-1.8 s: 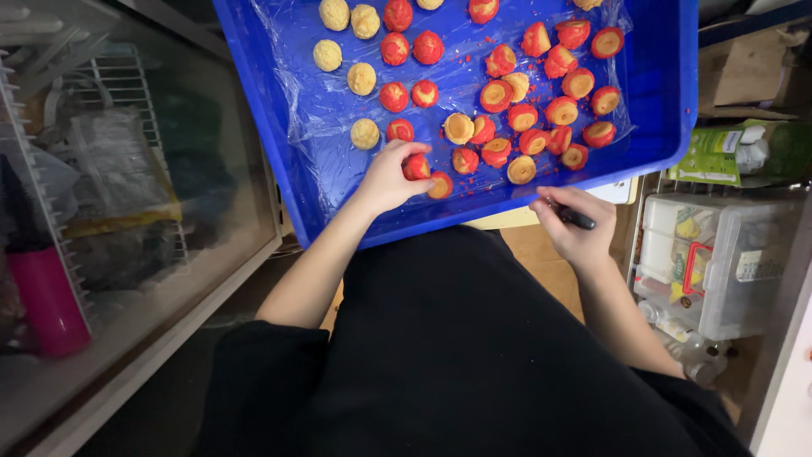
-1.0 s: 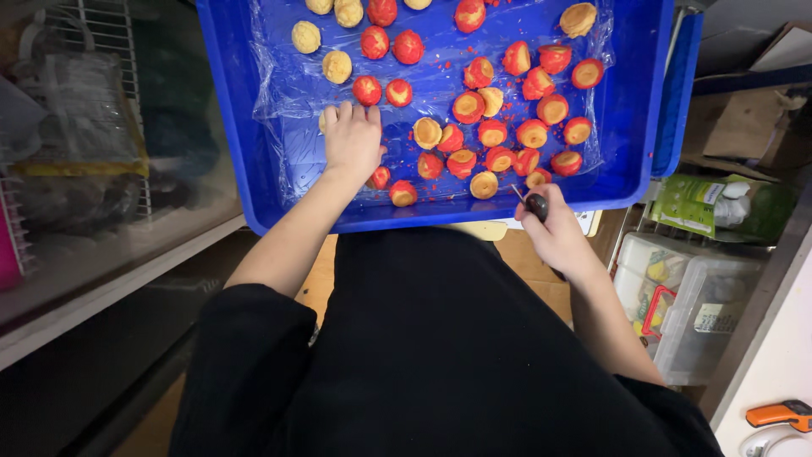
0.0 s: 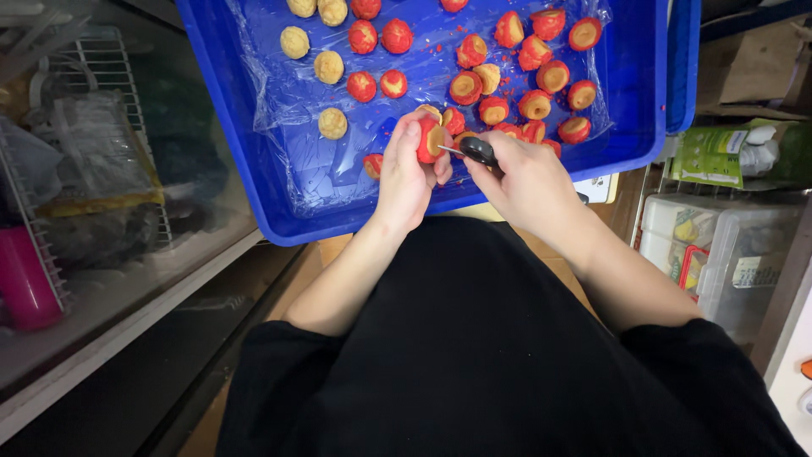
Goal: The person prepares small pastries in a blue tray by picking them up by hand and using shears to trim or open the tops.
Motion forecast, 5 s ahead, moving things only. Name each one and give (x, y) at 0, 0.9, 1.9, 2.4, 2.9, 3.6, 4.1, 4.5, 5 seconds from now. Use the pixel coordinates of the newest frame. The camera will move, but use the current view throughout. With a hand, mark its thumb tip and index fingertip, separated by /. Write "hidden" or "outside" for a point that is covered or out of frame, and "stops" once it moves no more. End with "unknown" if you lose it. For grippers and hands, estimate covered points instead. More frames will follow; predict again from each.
black scissors: (475, 151) (465, 151) (472, 152) (515, 159) (521, 170) (538, 161) (503, 167) (489, 160) (482, 156)
red pastry puff: (430, 140) (433, 142) (432, 145) (401, 136) (402, 133) (404, 149) stops
yellow pastry puff: (332, 123) (332, 123) (332, 123) (332, 123) (332, 123) (327, 111) (419, 142) (450, 153) (458, 162)
left hand: (411, 122)/(432, 114) (442, 136)/(444, 127) (430, 127)/(444, 124) (421, 140)/(401, 118) (411, 150)/(407, 115) (338, 122)/(324, 92) (404, 116)/(432, 122) (441, 126)/(461, 129) (457, 134)/(466, 134)
right hand: (470, 163)/(474, 146) (460, 162)/(474, 151) (465, 170)/(477, 152) (502, 169)/(514, 167) (507, 179)/(516, 178) (522, 172)/(533, 169) (490, 181)/(506, 173) (483, 174)/(500, 163) (480, 171)/(499, 159)

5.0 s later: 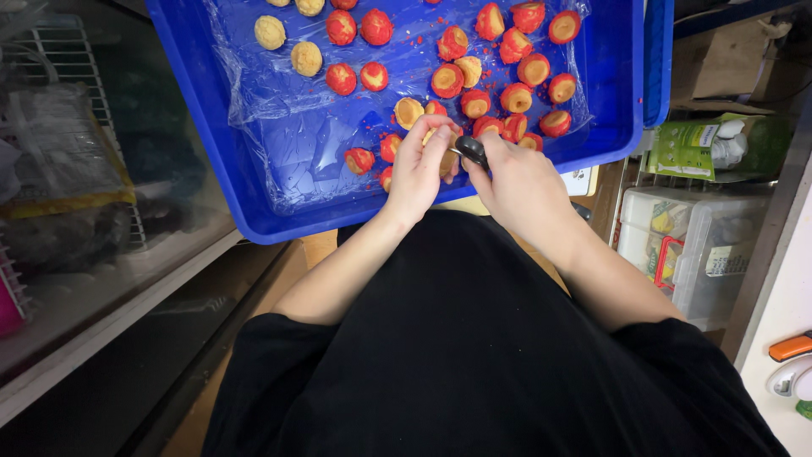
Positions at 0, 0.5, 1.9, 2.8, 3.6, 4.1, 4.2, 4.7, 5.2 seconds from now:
black scissors: (469, 151) (473, 150) (583, 137) (591, 114) (483, 125) (478, 132) (482, 126) (488, 129) (497, 127)
yellow pastry puff: (445, 157) (444, 155) (434, 25) (427, 48) stops
red pastry puff: outside outside outside outside (449, 105) (464, 108) (465, 105) (468, 106) (481, 99)
left hand: (443, 129)/(453, 129) (443, 126)/(453, 126) (451, 36)/(428, 11) outside (433, 80)/(452, 87) (447, 87)/(464, 91) (448, 88)/(464, 92) (454, 85)/(466, 92) (466, 78)/(482, 89)
right hand: (468, 167)/(487, 154) (468, 168)/(489, 157) (567, 144)/(576, 144) (572, 124)/(580, 119) (477, 141)/(491, 133) (474, 146)/(489, 134) (475, 142)/(491, 131) (481, 143)/(497, 132) (491, 140)/(510, 130)

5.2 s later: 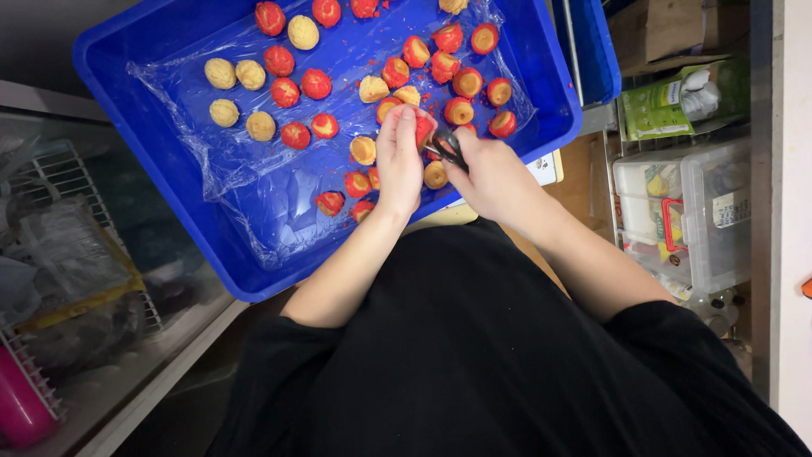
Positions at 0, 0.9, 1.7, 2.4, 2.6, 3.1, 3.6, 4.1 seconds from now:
black scissors: (445, 149) (487, 110) (545, 105) (547, 107) (554, 108) (454, 118) (429, 144) (431, 144)
red pastry puff: (422, 128) (432, 94) (397, 67) (389, 44) stops
red pastry puff: (364, 5) (364, 5) (364, 5) (372, 13) outside (394, 114) (394, 135) (398, 134)
left hand: (407, 111)/(425, 117) (409, 70)/(428, 76) (401, 32)/(382, 31) (376, 29)/outside outside (374, 97)/(392, 93) (385, 122)/(395, 115) (408, 126)/(410, 115)
right hand: (443, 161)/(459, 148) (477, 124)/(490, 114) (532, 115)/(539, 112) (534, 117)/(540, 112) (539, 119)/(546, 114) (446, 134)/(455, 116) (427, 160)/(444, 148) (428, 160)/(442, 145)

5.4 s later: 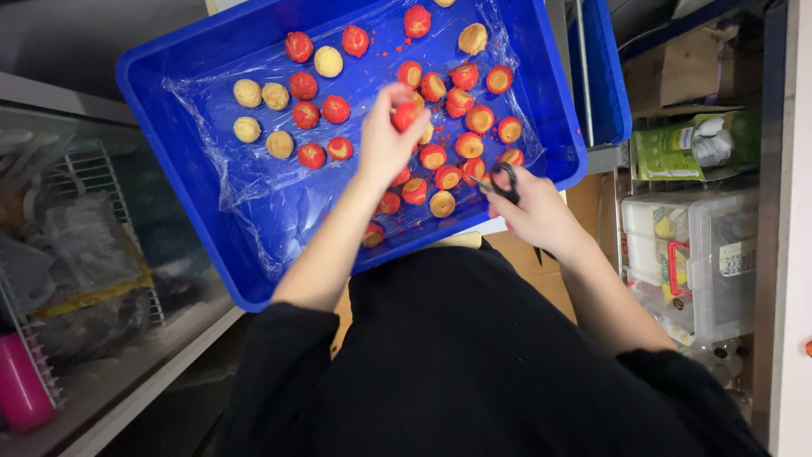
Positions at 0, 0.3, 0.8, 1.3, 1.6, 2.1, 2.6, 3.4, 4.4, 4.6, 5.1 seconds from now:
black scissors: (500, 184) (553, 191) (565, 181) (574, 202) (534, 189) (436, 202) (441, 199) (457, 197) (549, 163) stops
red pastry puff: (406, 116) (440, 41) (438, 57) stops
red pastry puff: (417, 22) (417, 22) (417, 16) (416, 11) (415, 102) (406, 184) (407, 181) (422, 173) (414, 36) (408, 19) (414, 41)
left hand: (426, 115)/(408, 93) (443, 59)/(440, 17) (421, 52)/(435, 15) (416, 30)/outside (391, 93)/(421, 86) (391, 160)/(407, 160) (420, 164)/(425, 163) (431, 158)/(438, 160) (429, 43)/(414, 19) (423, 29)/(407, 2) (423, 57)/(407, 29)
right hand: (490, 198)/(499, 194) (538, 198)/(544, 197) (550, 187)/(556, 185) (556, 209)/(563, 207) (519, 197)/(523, 194) (432, 215)/(445, 201) (442, 214)/(457, 205) (452, 211)/(461, 199) (540, 174)/(543, 175) stops

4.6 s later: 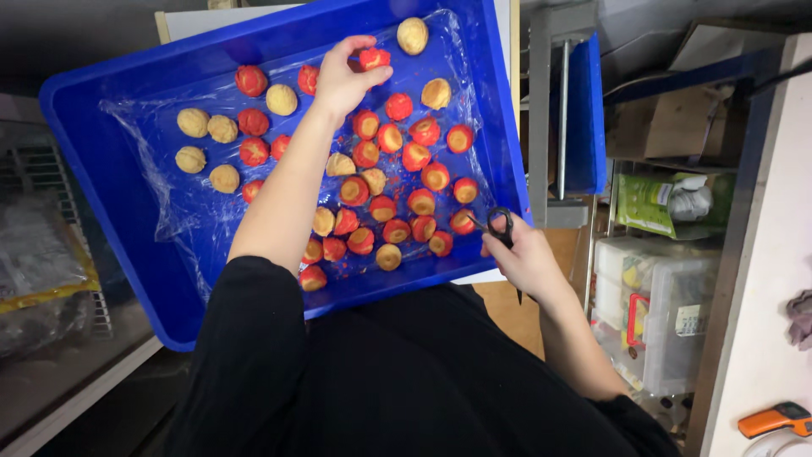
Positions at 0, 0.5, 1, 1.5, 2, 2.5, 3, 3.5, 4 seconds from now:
black scissors: (497, 228) (496, 228) (498, 229) (491, 228) (492, 228) (499, 232) (509, 228) (401, 241) (330, 267)
red pastry puff: (373, 60) (379, 81) (375, 62) (351, 65) (370, 83) (375, 85) stops
yellow pastry puff: (412, 36) (412, 36) (412, 36) (412, 36) (412, 36) (416, 28) (415, 83) (362, 225) (311, 259)
left hand: (387, 72)/(375, 42) (387, 97)/(373, 68) (382, 67)/(375, 46) (328, 57)/(362, 56) (375, 100)/(369, 63) (417, 52)/(408, 14) (413, 81)/(421, 63) (350, 194)/(377, 198) (308, 234)/(328, 236)
right hand: (485, 237)/(489, 236) (483, 236)/(489, 237) (485, 238)/(490, 236) (479, 236)/(485, 237) (480, 238)/(485, 236) (489, 241)/(493, 239) (491, 233)/(497, 232) (392, 255)/(401, 245) (322, 282)/(343, 275)

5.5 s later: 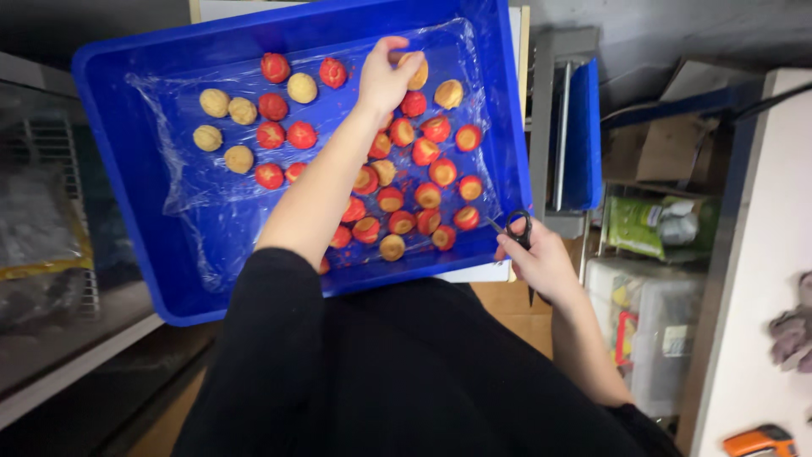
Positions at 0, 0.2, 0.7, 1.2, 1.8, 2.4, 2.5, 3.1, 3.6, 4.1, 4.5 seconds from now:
black scissors: (516, 232) (523, 230) (534, 224) (388, 228) (284, 277) (267, 278) (265, 283) (277, 276) (399, 261) (485, 254) (488, 246)
yellow pastry puff: (415, 72) (431, 70) (419, 60) stops
red pastry puff: (332, 72) (332, 72) (337, 133) (343, 206) (262, 257) (258, 263) (256, 263) (280, 251) (322, 211) (390, 152) (404, 176)
left hand: (420, 55)/(407, 42) (438, 57)/(425, 50) (355, 87)/(350, 56) (327, 176)/(352, 189) (246, 228)/(271, 240) (242, 235)/(263, 245) (243, 236)/(264, 246) (267, 230)/(288, 242) (311, 202)/(330, 188) (401, 161)/(393, 131) (401, 192)/(412, 165)
right hand: (502, 239)/(508, 239) (509, 237)/(515, 235) (522, 230)/(515, 217) (386, 247)/(405, 252) (286, 293)/(309, 293) (268, 298)/(282, 295) (267, 302)/(279, 297) (277, 296)/(288, 292) (389, 277)/(396, 284) (475, 264)/(473, 267) (477, 256)/(477, 265)

